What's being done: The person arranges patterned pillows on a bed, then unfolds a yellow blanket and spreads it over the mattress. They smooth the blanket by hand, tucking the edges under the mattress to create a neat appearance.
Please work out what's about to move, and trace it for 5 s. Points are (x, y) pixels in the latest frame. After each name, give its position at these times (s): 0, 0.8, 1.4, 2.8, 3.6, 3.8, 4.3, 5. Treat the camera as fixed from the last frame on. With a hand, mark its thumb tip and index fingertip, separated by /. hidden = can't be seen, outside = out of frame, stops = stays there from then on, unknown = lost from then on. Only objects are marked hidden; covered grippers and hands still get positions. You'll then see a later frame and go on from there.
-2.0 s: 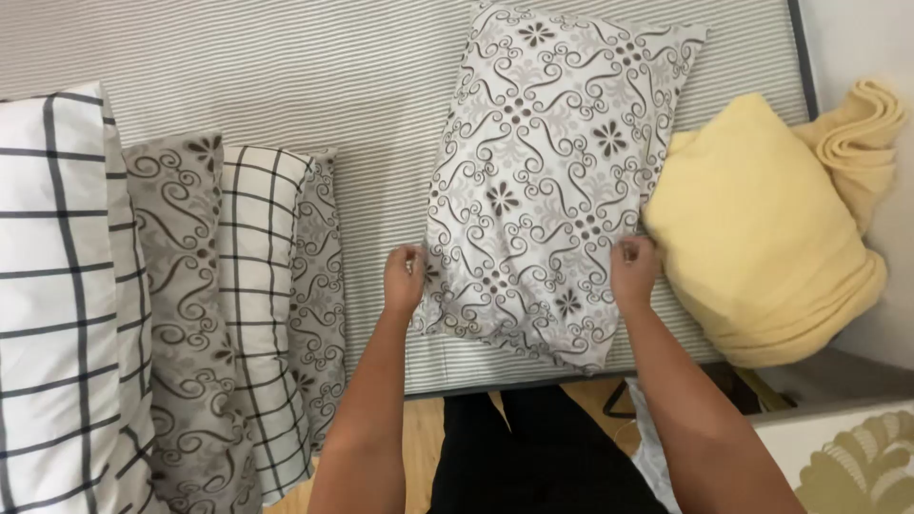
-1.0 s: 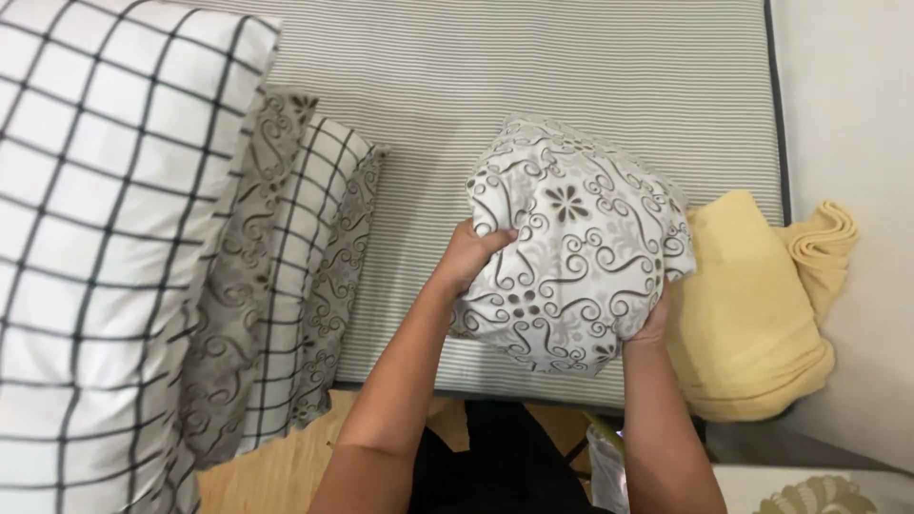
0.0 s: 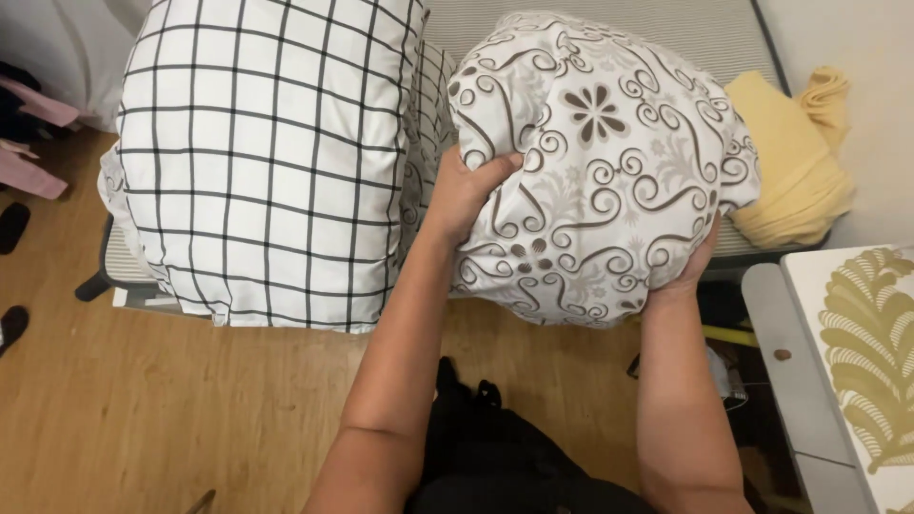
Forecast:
white pillow with brown swirl pattern: (597, 171) (271, 69) (262, 77) (317, 123) (262, 85) (284, 104) (288, 126) (290, 146)
left hand: (516, 162)/(519, 139) (85, 63)/(109, 15) (184, 83)/(178, 70) (225, 116)/(222, 103) (249, 23)/outside (270, 79)/(256, 35) (279, 131)/(261, 95) (267, 96)/(223, 43)
right hand: (716, 189)/(672, 148) (443, 44)/(415, 32) (351, 44)/(374, 35) (397, 109)/(425, 98) (255, 34)/outside (268, 83)/(262, 40) (277, 135)/(269, 100) (271, 131)/(263, 71)

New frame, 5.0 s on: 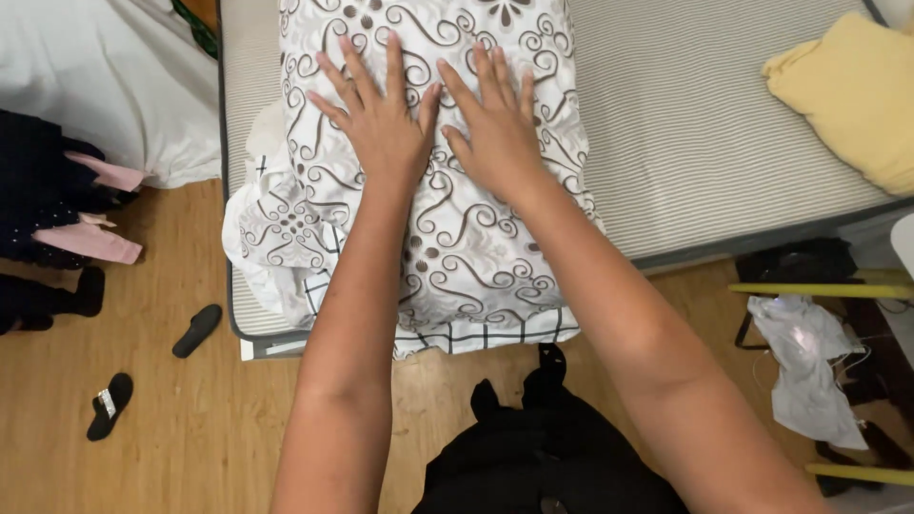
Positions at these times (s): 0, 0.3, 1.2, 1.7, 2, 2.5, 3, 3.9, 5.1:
yellow blanket: (850, 100) (850, 100) (850, 100) (850, 100) (850, 100) (850, 100) (883, 116) (802, 83) (717, 119)
left hand: (438, 92)/(390, 39) (509, 119)/(470, 51) (686, 194)/(658, 137) (866, 190)/(849, 136) (908, 180)/(892, 131) outside (906, 97)/outside (890, 41)/(846, 8) outside
right hand: (444, 131)/(440, 63) (495, 176)/(510, 108) (666, 210)/(698, 162) (846, 204)/(882, 156) (890, 194)/outside (905, 115)/outside (882, 110)/(894, 102) outside (811, 35)/(787, 42)

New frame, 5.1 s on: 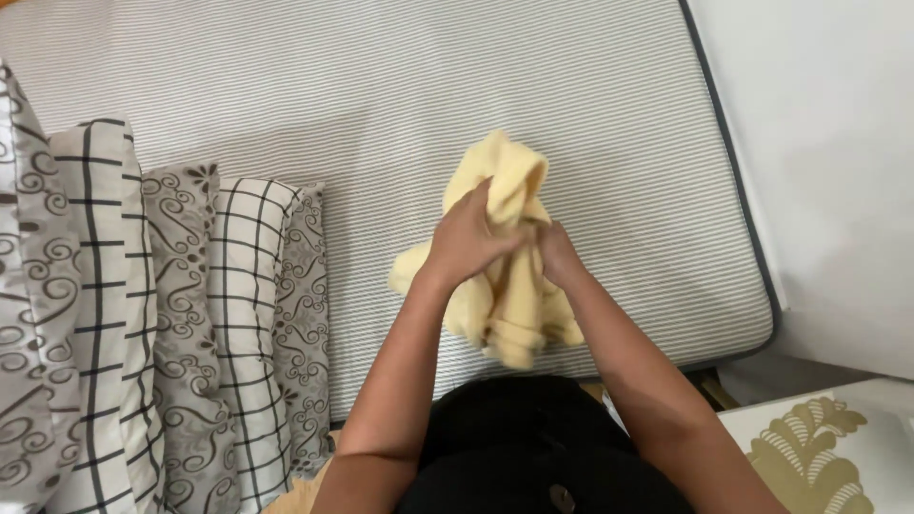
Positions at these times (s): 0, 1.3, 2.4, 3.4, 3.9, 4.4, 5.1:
yellow blanket: (497, 257) (406, 184) (482, 148) (542, 206) (534, 244) (461, 15) (439, 145)
left hand: (529, 237)/(499, 187) (494, 257)/(457, 194) (382, 189)/(357, 138) (433, 238)/(402, 211) (439, 330)/(444, 335) (164, 23)/outside (494, 302)/(475, 233)
right hand: (526, 224)/(515, 219) (513, 234)/(502, 212) (689, 16)/(658, 5) (615, 218)/(641, 188) (602, 311)/(620, 313) outside (512, 252)/(528, 218)

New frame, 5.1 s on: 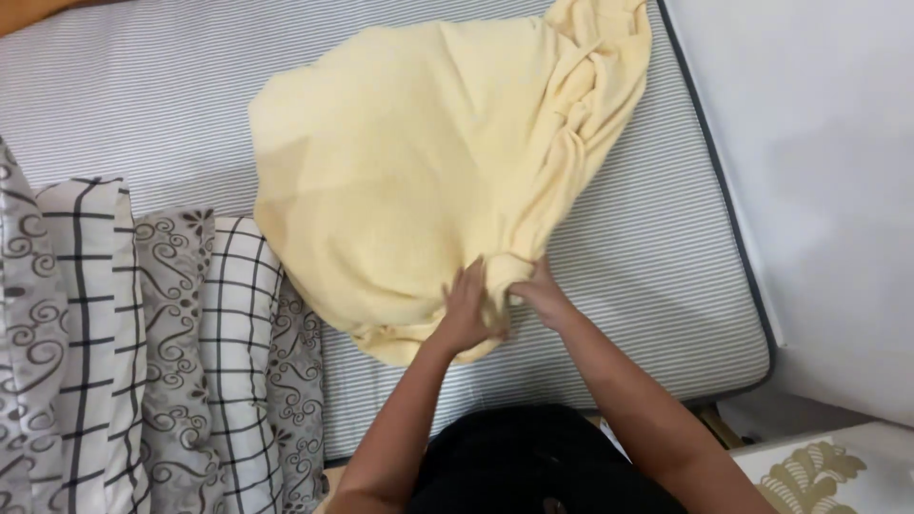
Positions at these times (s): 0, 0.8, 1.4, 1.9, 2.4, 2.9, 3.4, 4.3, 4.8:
yellow blanket: (436, 171) (432, 217) (454, 195) (471, 154) (411, 41) (426, 134) (429, 151) (491, 89) (469, 160)
left hand: (494, 332)/(474, 262) (486, 377)/(505, 338) (395, 335)/(385, 319) (425, 271)/(424, 270) (223, 185)/(239, 152) (469, 280)/(489, 286) (457, 336)/(468, 320) (339, 246)/(348, 230) (422, 315)/(391, 309)
right hand: (512, 282)/(527, 246) (564, 261)/(588, 256) (598, 327)/(613, 331) (571, 245)/(564, 246) (557, 109)/(546, 86) (522, 295)/(511, 288) (540, 249)/(550, 234) (735, 152)/(723, 129) (684, 289)/(674, 287)

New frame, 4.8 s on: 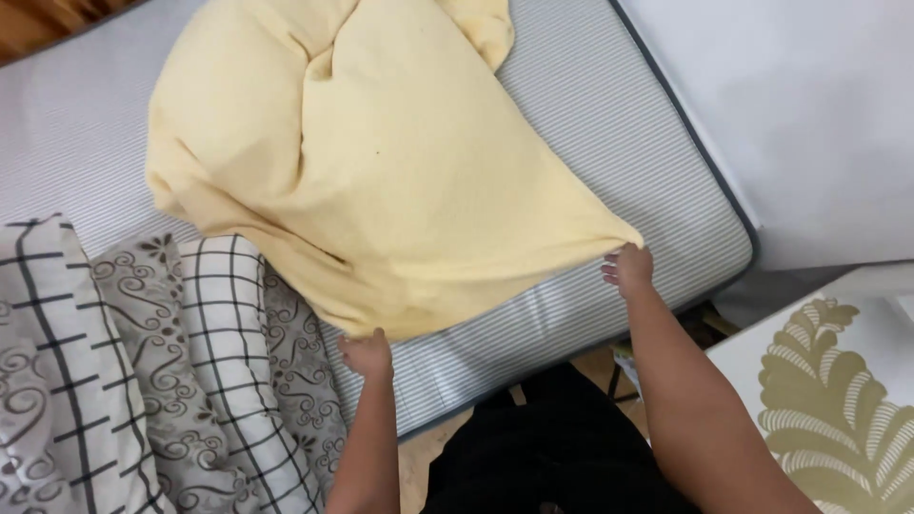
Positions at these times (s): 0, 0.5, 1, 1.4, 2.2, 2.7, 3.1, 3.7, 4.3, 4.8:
yellow blanket: (371, 171) (417, 146) (448, 149) (448, 149) (426, 165) (414, 133) (407, 128) (459, 78) (471, 101) (481, 130)
left hand: (380, 329)/(349, 331) (499, 315)/(478, 284) (505, 309)/(498, 300) (468, 334)/(461, 329) (424, 300)/(407, 304) (407, 273)/(367, 253) (415, 350)/(405, 351) (566, 166)/(547, 163) (495, 137)/(481, 126) (461, 29)/(457, 48)
right hand: (625, 245)/(617, 245) (667, 220)/(667, 206) (738, 228)/(756, 215) (572, 270)/(566, 254) (588, 328)/(578, 320) (592, 204)/(605, 170) (629, 237)/(644, 233) (591, 217)/(594, 197) (722, 235)/(717, 226) (676, 231)/(675, 231)

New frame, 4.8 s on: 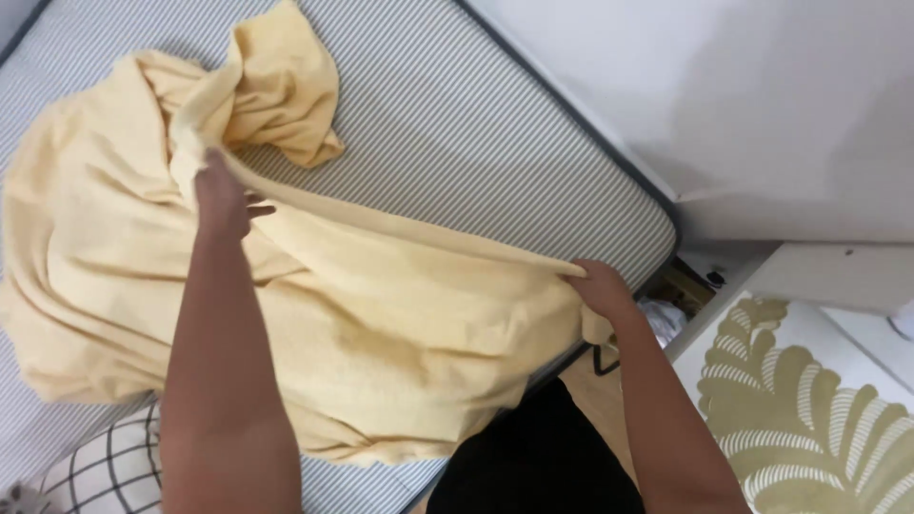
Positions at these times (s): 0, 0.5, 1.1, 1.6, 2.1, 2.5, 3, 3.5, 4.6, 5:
yellow blanket: (278, 278) (299, 237) (321, 236) (324, 231) (327, 233) (317, 233) (307, 218) (337, 210) (360, 203) (362, 202)
left hand: (212, 144)/(230, 153) outside (526, 360)/(524, 337) (500, 314)/(505, 311) (522, 346)/(534, 339) (489, 299)/(493, 287) (454, 182)/(462, 181) (495, 96)/(475, 131) (518, 129)/(530, 104) (537, 130)/(526, 104)
right hand: (563, 271)/(566, 265) (638, 234)/(652, 231) (644, 214)/(671, 203) (572, 264)/(573, 257) (650, 255)/(698, 249) (587, 244)/(606, 217) (535, 166)/(546, 152) (534, 155)/(546, 154) (551, 167)/(563, 136) (540, 172)/(558, 140)

